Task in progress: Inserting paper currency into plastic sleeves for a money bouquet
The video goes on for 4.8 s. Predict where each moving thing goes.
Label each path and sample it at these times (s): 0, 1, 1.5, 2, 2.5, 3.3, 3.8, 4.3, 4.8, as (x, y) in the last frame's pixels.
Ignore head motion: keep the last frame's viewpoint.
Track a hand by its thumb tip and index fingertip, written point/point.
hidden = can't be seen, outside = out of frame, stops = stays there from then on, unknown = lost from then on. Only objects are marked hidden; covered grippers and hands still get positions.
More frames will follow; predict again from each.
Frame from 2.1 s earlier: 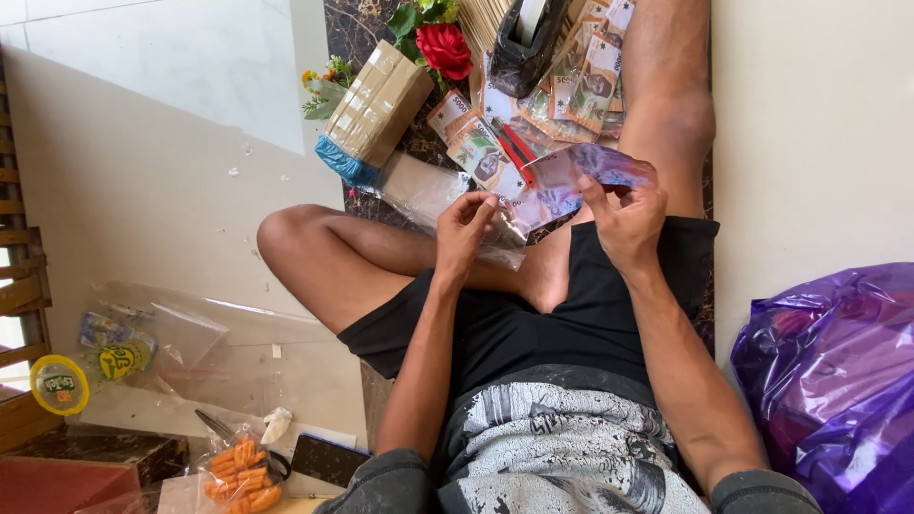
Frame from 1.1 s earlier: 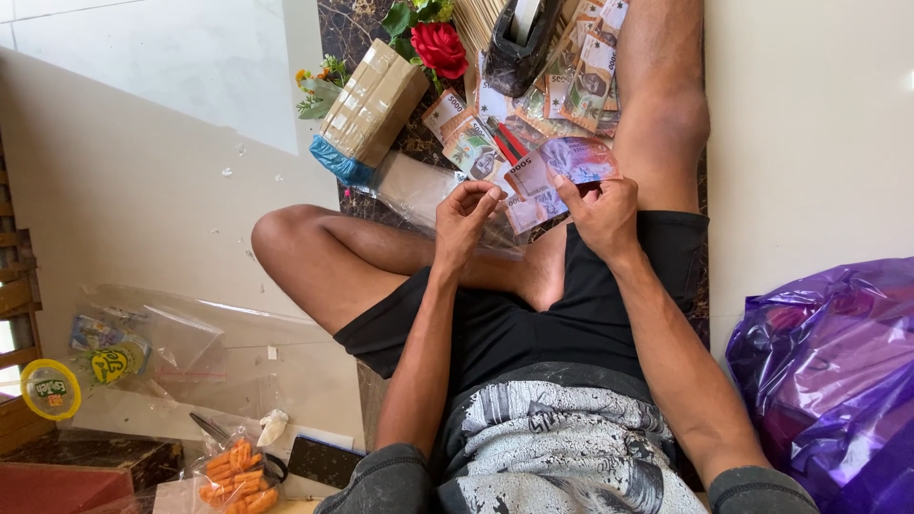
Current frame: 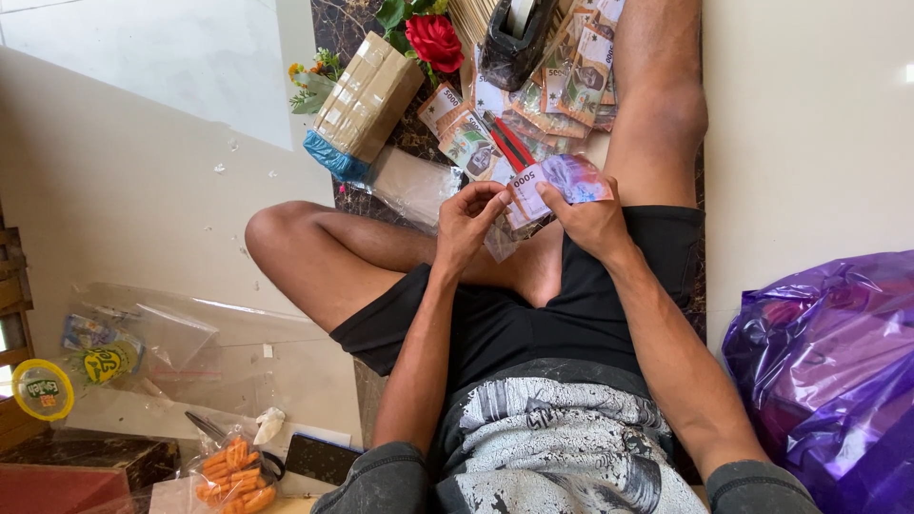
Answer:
left hand: (509, 194)/(506, 186) (502, 200)/(502, 193) (500, 206)/(501, 197) (504, 212)/(505, 201) (505, 209)/(506, 196) (506, 207)/(506, 196) (501, 207)/(503, 198) (503, 210)/(505, 201) (503, 218)/(507, 208)
right hand: (538, 190)/(555, 181) (527, 196)/(539, 205) (532, 208)/(548, 217) (523, 214)/(532, 204) (529, 212)/(541, 199) (534, 210)/(546, 199) (529, 214)/(539, 208) (536, 213)/(542, 215) (535, 218)/(544, 223)

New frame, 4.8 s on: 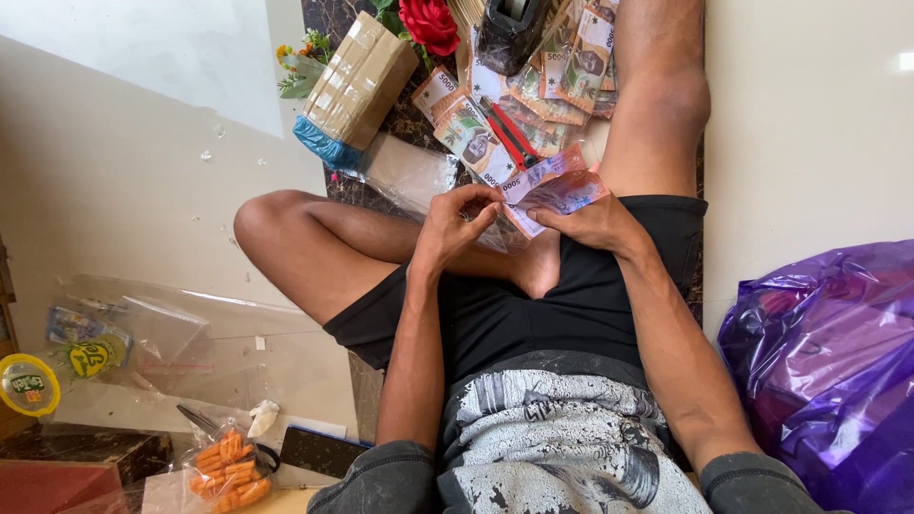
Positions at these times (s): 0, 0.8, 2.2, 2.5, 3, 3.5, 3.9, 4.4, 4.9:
5000 rupiah banknote: (551, 191) (564, 178) (501, 198) (499, 183) (504, 195) (511, 197) (510, 199) (509, 187) (505, 182)
clear plastic sleeve: (498, 228) (503, 213) (493, 189) (490, 176) (494, 183) (494, 177) (490, 174) (491, 170) (488, 165)
left hand: (501, 209)/(505, 198) (517, 209)/(517, 194) (484, 181)/(487, 167) (485, 172)/(496, 161) (488, 173)/(494, 163) (495, 172)/(500, 176) (487, 177)/(490, 172) (501, 182)/(498, 194) (497, 184)/(492, 201)
right hand: (534, 209)/(544, 214) (533, 206)/(547, 182) (534, 199)/(521, 165) (510, 204)/(526, 214) (513, 199)/(529, 210) (517, 195)/(526, 200) (516, 196)/(520, 198) (521, 192)/(522, 190) (522, 195)/(521, 186)

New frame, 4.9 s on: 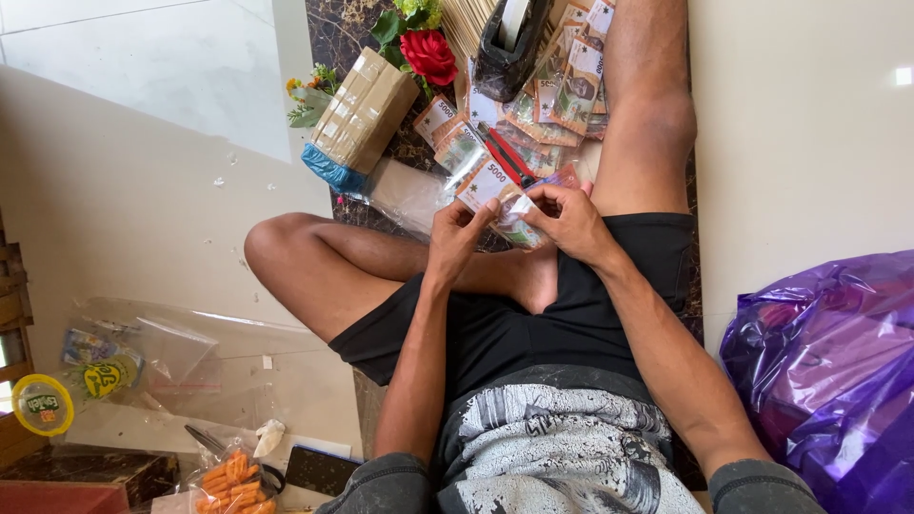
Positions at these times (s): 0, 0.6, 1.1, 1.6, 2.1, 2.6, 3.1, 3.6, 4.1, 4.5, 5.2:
5000 rupiah banknote: (501, 201) (496, 200) (493, 194) (487, 188) (491, 185) (482, 187) (472, 184) (473, 183) (474, 187) (498, 201) (615, 53)
clear plastic sleeve: (484, 186) (475, 180) (475, 181) (477, 182) (486, 184) (482, 187) (478, 189) (479, 187) (478, 190) (499, 203) (615, 53)
left hand: (493, 204)/(489, 220) (494, 202)/(488, 222) (498, 202)/(489, 223) (500, 209)/(492, 226) (507, 211)/(500, 226) (486, 199)/(485, 210) (476, 204)/(474, 216) (489, 198)/(491, 210) (466, 189)/(472, 198) (498, 198)/(501, 201) (477, 200)/(478, 190)
right hand: (518, 213)/(516, 205) (509, 211)/(513, 209) (518, 215)/(519, 212) (519, 212)/(523, 212) (518, 211)/(518, 203) (518, 208)/(521, 213) (512, 212)/(517, 212) (513, 209)/(524, 214) (513, 228)/(511, 217) (513, 213)/(520, 218) (532, 202)/(529, 180)

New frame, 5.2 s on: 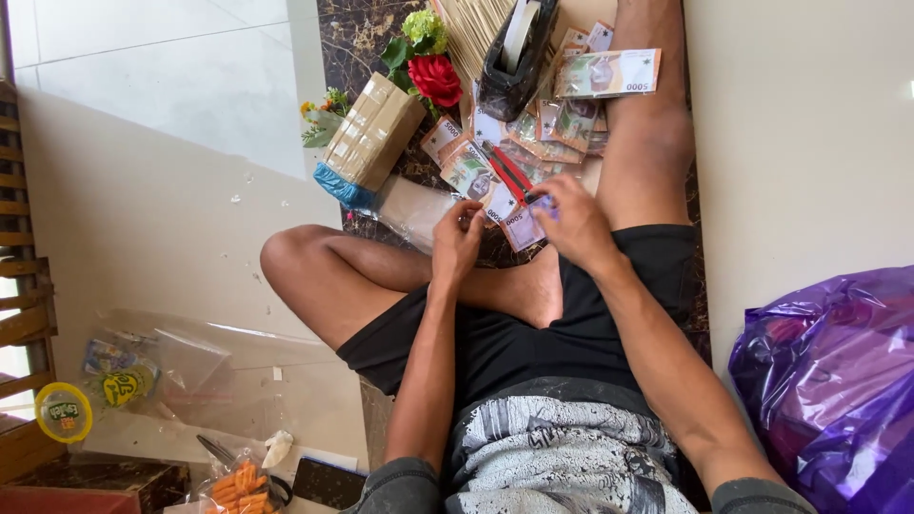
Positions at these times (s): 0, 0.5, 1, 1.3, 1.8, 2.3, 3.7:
5000 rupiah banknote in clear sleeve: (528, 224) (516, 223) (508, 205) (512, 206) (587, 120) (574, 101) (574, 101)
left hand: (482, 213)/(483, 204) (504, 228)/(512, 221) (475, 207)/(483, 196) (483, 212)/(486, 202) (467, 209)/(468, 191) (458, 206)/(459, 189) (449, 213)/(440, 201)
right hand: (535, 215)/(532, 194) (522, 221)/(522, 208) (573, 160)/(560, 156) (516, 213)/(517, 195) (587, 147)/(593, 135) (519, 201)/(519, 185) (493, 208)/(498, 205)

